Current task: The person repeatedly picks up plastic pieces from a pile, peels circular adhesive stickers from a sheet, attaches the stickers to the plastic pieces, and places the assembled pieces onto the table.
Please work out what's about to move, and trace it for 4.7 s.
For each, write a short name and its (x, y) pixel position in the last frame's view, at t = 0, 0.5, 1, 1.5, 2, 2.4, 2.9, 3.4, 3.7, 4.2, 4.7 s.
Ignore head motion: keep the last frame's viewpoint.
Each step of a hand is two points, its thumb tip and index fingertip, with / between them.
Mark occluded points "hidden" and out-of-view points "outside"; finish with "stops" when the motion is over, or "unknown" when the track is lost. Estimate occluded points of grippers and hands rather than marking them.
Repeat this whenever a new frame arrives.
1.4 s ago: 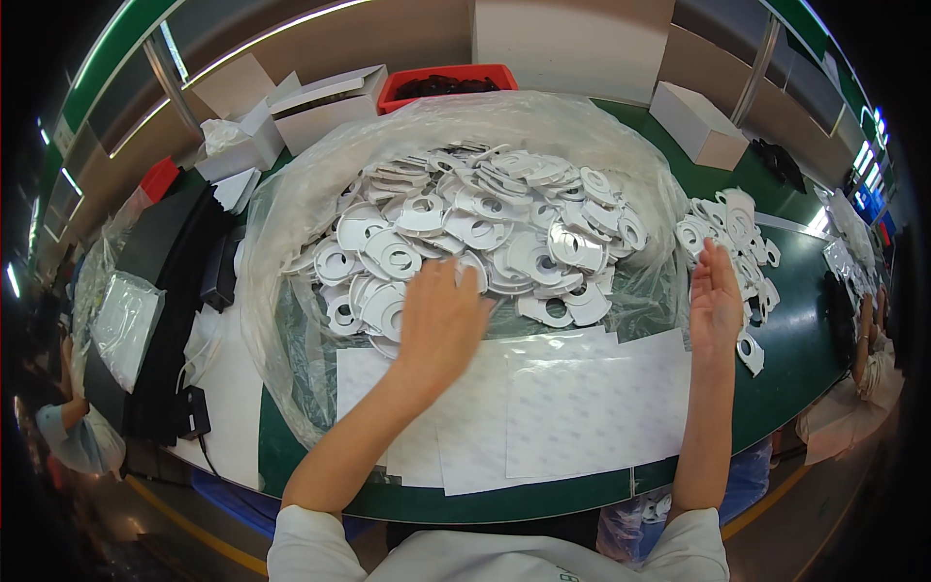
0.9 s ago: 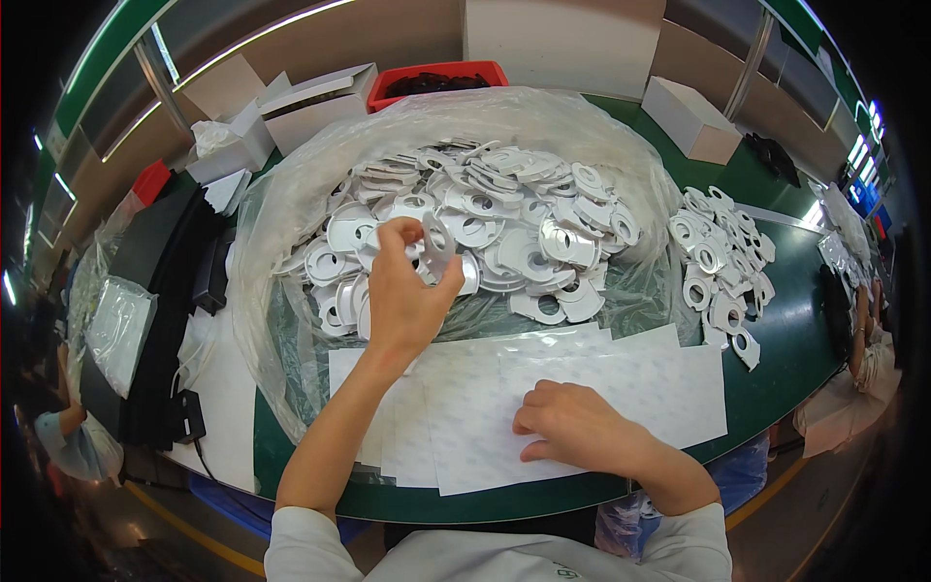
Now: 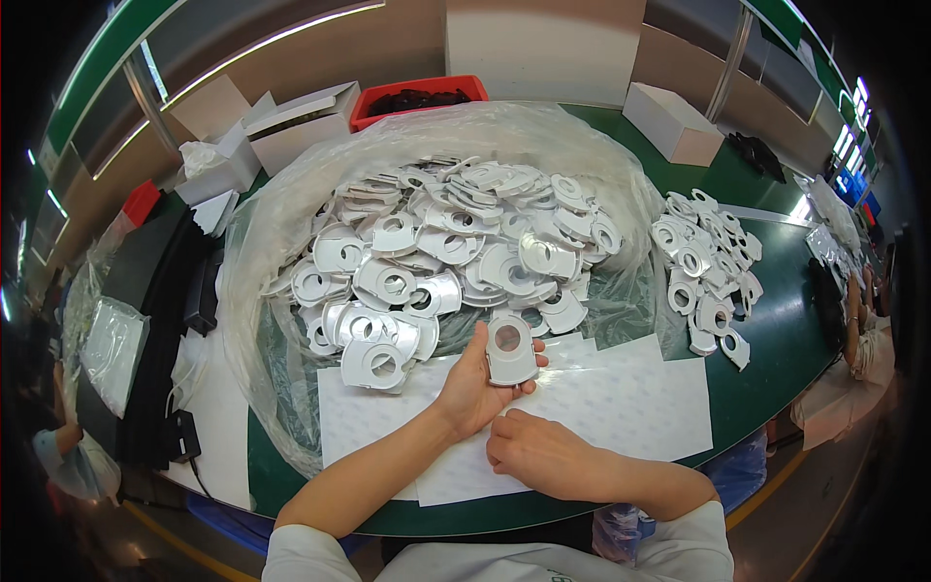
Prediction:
white plastic plate with round hole: (511, 351) (509, 349) (508, 350) (511, 357) (510, 358) (510, 358) (508, 358) (516, 365) (523, 371) (521, 377) (552, 316)
left hand: (478, 321)/(529, 330) (478, 319)/(528, 330) (477, 319)/(524, 330) (481, 322)/(530, 346) (482, 323)/(533, 336) (484, 323)/(531, 336) (515, 355)/(528, 344) (523, 363)/(534, 352) (529, 355)/(545, 359) (474, 323)/(537, 371) (478, 320)/(537, 346)
right hand: (503, 472)/(498, 454) (500, 472)/(504, 456) (568, 382)/(576, 379) (531, 344)/(535, 350) (529, 344)/(534, 349) (528, 343)/(532, 347) (526, 349)/(530, 350) (538, 340)/(532, 336) (534, 345)/(544, 347) (538, 370)/(558, 354) (589, 295)/(589, 299)

